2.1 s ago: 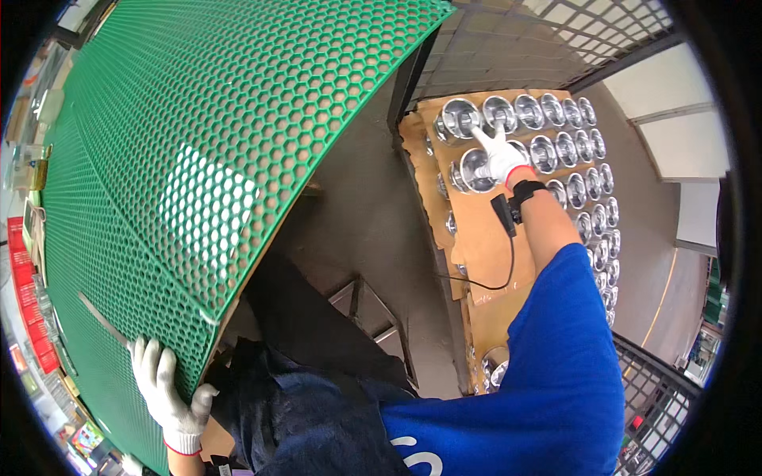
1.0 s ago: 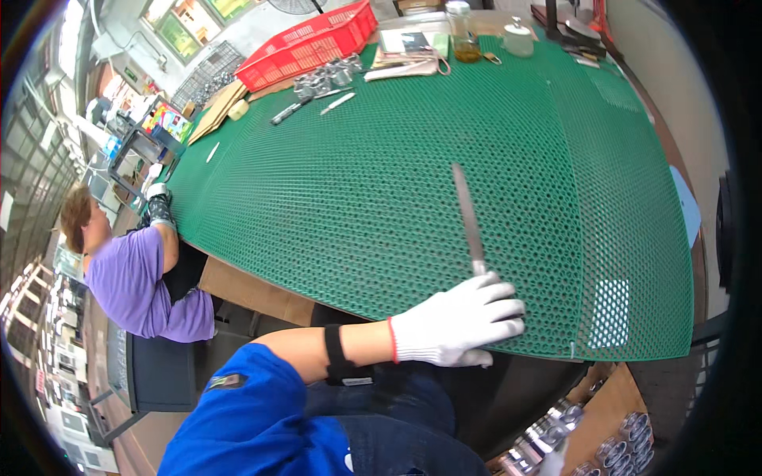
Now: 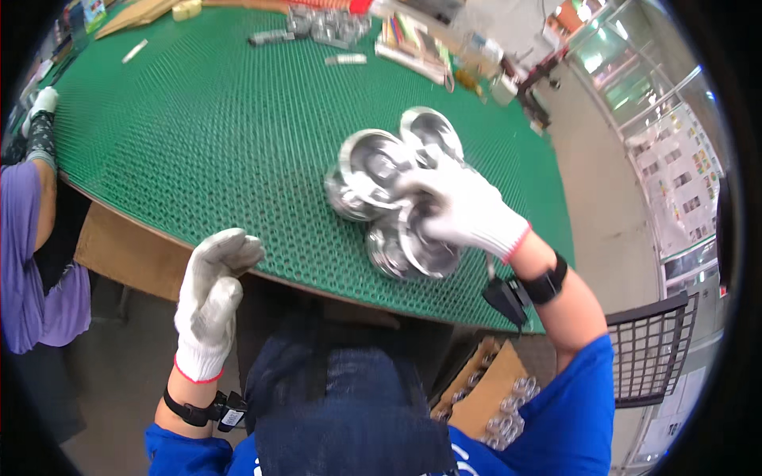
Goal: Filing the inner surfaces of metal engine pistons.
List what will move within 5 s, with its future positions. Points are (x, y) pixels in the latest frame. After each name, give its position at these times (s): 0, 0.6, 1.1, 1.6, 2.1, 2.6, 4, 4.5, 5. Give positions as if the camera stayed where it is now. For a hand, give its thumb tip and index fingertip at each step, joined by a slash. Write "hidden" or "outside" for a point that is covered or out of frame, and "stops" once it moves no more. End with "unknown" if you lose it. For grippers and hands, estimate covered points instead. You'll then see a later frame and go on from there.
flat metal hand file: (485, 232) (483, 230) (470, 292) (415, 326) (377, 245) (467, 224) hidden hidden (483, 240)
shiny aluminum piston: (413, 243) (391, 241) (372, 265) (372, 278) (387, 283) (379, 284) (385, 257) stops
shiny aluminum piston: (367, 175) (353, 158) stops
shiny aluminum piston: (429, 139) (408, 142) stops
left hand: (227, 279)/(237, 231) (359, 259)/(358, 218) (375, 255)/(376, 221) (378, 259)/(376, 231) (407, 277)/(396, 255) (377, 271)/(385, 238) (337, 237)/(341, 218) (341, 241)/(342, 219) (118, 179)/(119, 166)
right hand: (430, 216)/(407, 187) (494, 281)/(495, 259) (485, 346)/(489, 315) (439, 371)/(437, 340) (427, 324)/(423, 286) (469, 280)/(464, 246) (516, 304)/(509, 260) unknown

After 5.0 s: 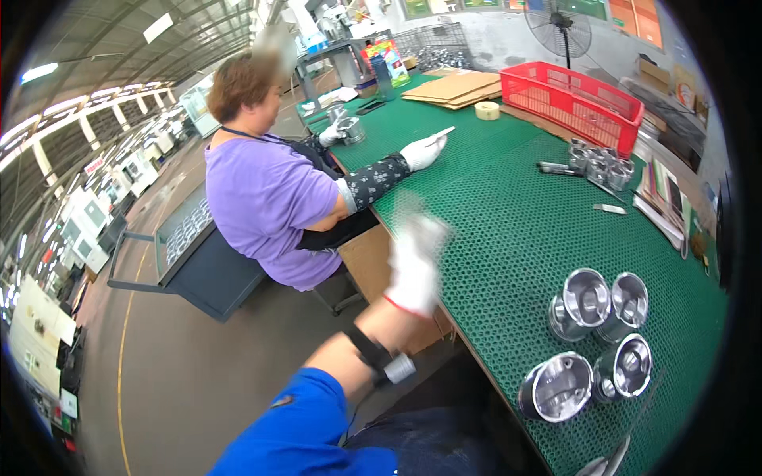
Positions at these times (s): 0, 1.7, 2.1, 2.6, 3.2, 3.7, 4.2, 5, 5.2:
flat metal hand file: (633, 426) (650, 416) (648, 416) (647, 415) (646, 414) (601, 447) (544, 457) (551, 431) (584, 358)
shiny aluminum piston: (556, 387) (556, 387) (556, 387) (556, 387) (556, 387) (564, 386) (549, 387) (544, 399) (539, 396)
left hand: (432, 229)/(435, 221) (386, 255)/(372, 228) (358, 241)/(339, 218) (351, 232)/(337, 218) (503, 350)/(534, 333) (543, 362)/(563, 338) (541, 384)/(567, 352) (552, 409)/(564, 384) (547, 396)/(565, 378)
right hand: (606, 460)/(625, 437) (613, 459)/(637, 436) (615, 451)/(638, 433) (616, 461)/(634, 448) (603, 462)/(629, 441) outside/(583, 474) outside (536, 474)/(564, 442) (568, 424)/(592, 389)

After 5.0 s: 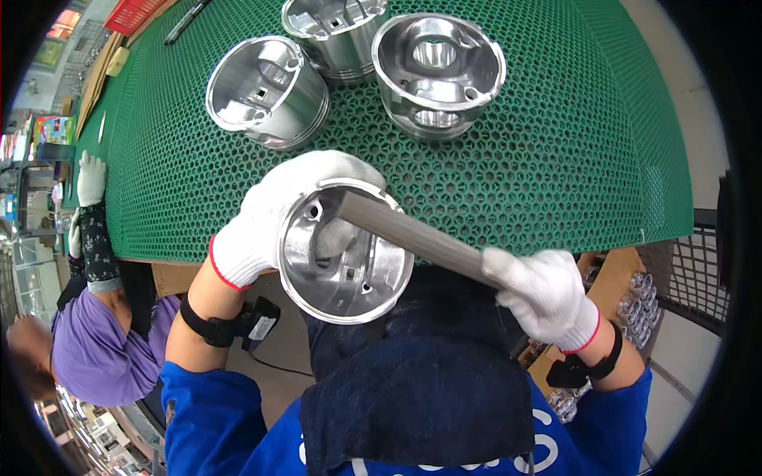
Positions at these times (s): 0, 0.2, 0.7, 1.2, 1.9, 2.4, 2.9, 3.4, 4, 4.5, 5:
flat metal hand file: (426, 242) (335, 146) (536, 104) (548, 120) (508, 137) (376, 281) (389, 232) (460, 139) (386, 244) (308, 201) (334, 136)
shiny aluminum piston: (345, 250) (342, 248) (352, 245) (179, 170) (108, 169) (108, 169) hidden hidden hidden hidden hidden
shiny aluminum piston: (268, 92) (268, 92) (268, 92) (268, 92) (319, 212) (320, 255) (327, 266) (313, 182) (326, 205) (317, 231) (320, 229)
left hand: (372, 247)/(368, 184) (355, 231)/(359, 180) (296, 375)/(317, 349) (185, 201)/(169, 174) (313, 185)/(309, 139) (321, 231)/(339, 185) (347, 251)/(356, 199) (333, 275)/(205, 181) (324, 191)/(332, 147) (340, 233)/(348, 166) (338, 222)/(333, 150)
right hand: (481, 289)/(460, 241) (431, 223)/(400, 159) (554, 201)/(552, 143) (558, 222)/(557, 156) (521, 254)/(525, 200) (456, 322)/(427, 287) (466, 280)/(437, 232) (504, 240)/(493, 186) (465, 295)/(441, 250) (423, 265)/(388, 213) (422, 201)/(389, 140)

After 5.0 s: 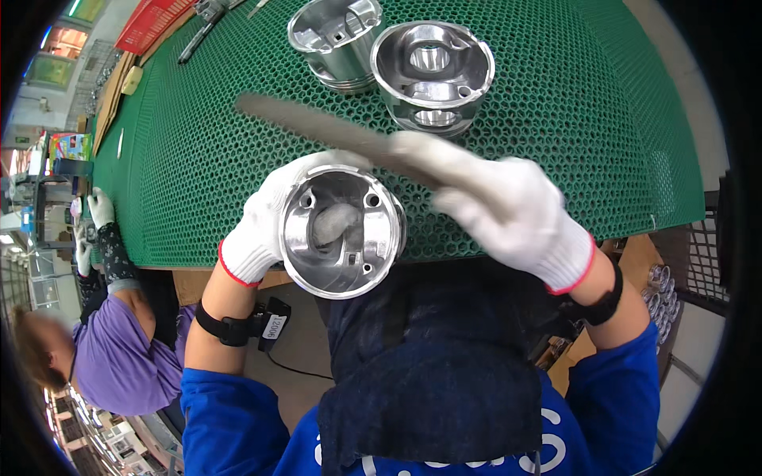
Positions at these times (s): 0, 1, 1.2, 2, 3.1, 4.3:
flat metal hand file: (351, 139) (553, 110) (569, 117) (565, 106) (546, 124) (572, 117)
shiny aluminum piston: (341, 231) (161, 153) (160, 141) (160, 141) hidden hidden
shiny aluminum piston: (432, 76) (432, 76) (432, 76) (352, 192) (307, 216) (307, 216)
left hand: (358, 220)/(351, 154) (167, 145)/(142, 125) (349, 124)/(367, 49) (342, 209)/(308, 164) (275, 231)/(265, 189) (101, 219)/(91, 181)
right hand: (437, 197)/(403, 140) (578, 213)/(564, 154) (583, 208)/(577, 156) (578, 185)/(574, 139) (564, 212)/(561, 156) (588, 186)/(587, 141)

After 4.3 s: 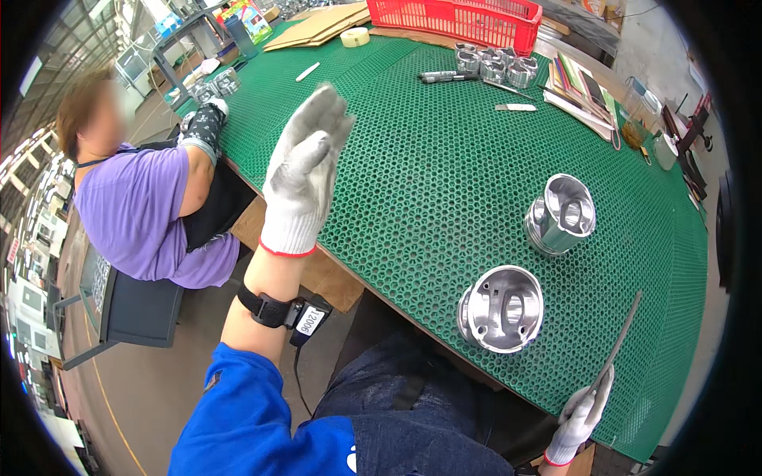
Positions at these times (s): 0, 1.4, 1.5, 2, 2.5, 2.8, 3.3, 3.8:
flat metal hand file: (617, 345) (619, 354) (611, 336) (612, 330) (555, 339) (499, 367) (495, 280) (525, 274)
shiny aluminum piston: (501, 309) (501, 309) (501, 309) (499, 313) (496, 316) (502, 329) (503, 335) (482, 331)
left hand: (322, 138)/(322, 92) (455, 296)/(466, 271) (448, 295)/(456, 267) (473, 309)/(482, 257) (483, 295)/(494, 266) (485, 313)/(494, 277) (490, 327)/(501, 299) (475, 330)/(502, 301)
right hand: (596, 391)/(613, 365) (592, 403)/(610, 377) (586, 390)/(603, 362) (590, 384)/(602, 357) (543, 411)/(559, 378) (499, 426)/(517, 391) (512, 360)/(524, 316) (547, 338)/(544, 299)

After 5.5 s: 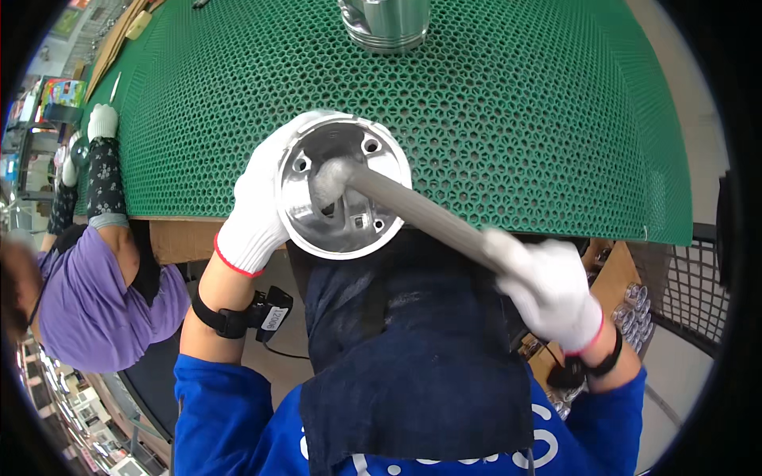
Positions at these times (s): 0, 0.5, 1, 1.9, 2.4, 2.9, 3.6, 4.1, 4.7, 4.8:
flat metal hand file: (429, 217) (328, 114) (385, 201) (393, 225) (354, 106) (551, 89) (535, 94) (358, 154) (452, 214) (381, 133)
shiny aluminum piston: (343, 187) (342, 181) (355, 183) (366, 191) (361, 179) (166, 94) (102, 90) stops
shiny aluminum piston: (383, 15) (383, 15) (383, 15) (383, 15) (383, 15) (383, 15) (385, 151) (359, 169) (371, 191) (366, 191)
left hand: (342, 173)/(334, 132) (330, 163)/(336, 124) (360, 180)/(371, 144) (373, 182)/(382, 149) (357, 166)/(364, 134) (160, 108)/(139, 95) (351, 220)/(347, 174) (372, 160)/(377, 114) (402, 175)/(406, 135) (398, 174)/(400, 135)
right hand: (497, 284)/(478, 232) (424, 194)/(394, 133) (486, 262)/(454, 210) (464, 288)/(452, 237) (437, 191)/(415, 136) (577, 185)/(560, 134) (550, 204)/(546, 149) (450, 243)/(432, 183) (511, 263)/(496, 211) (476, 207)/(453, 150)

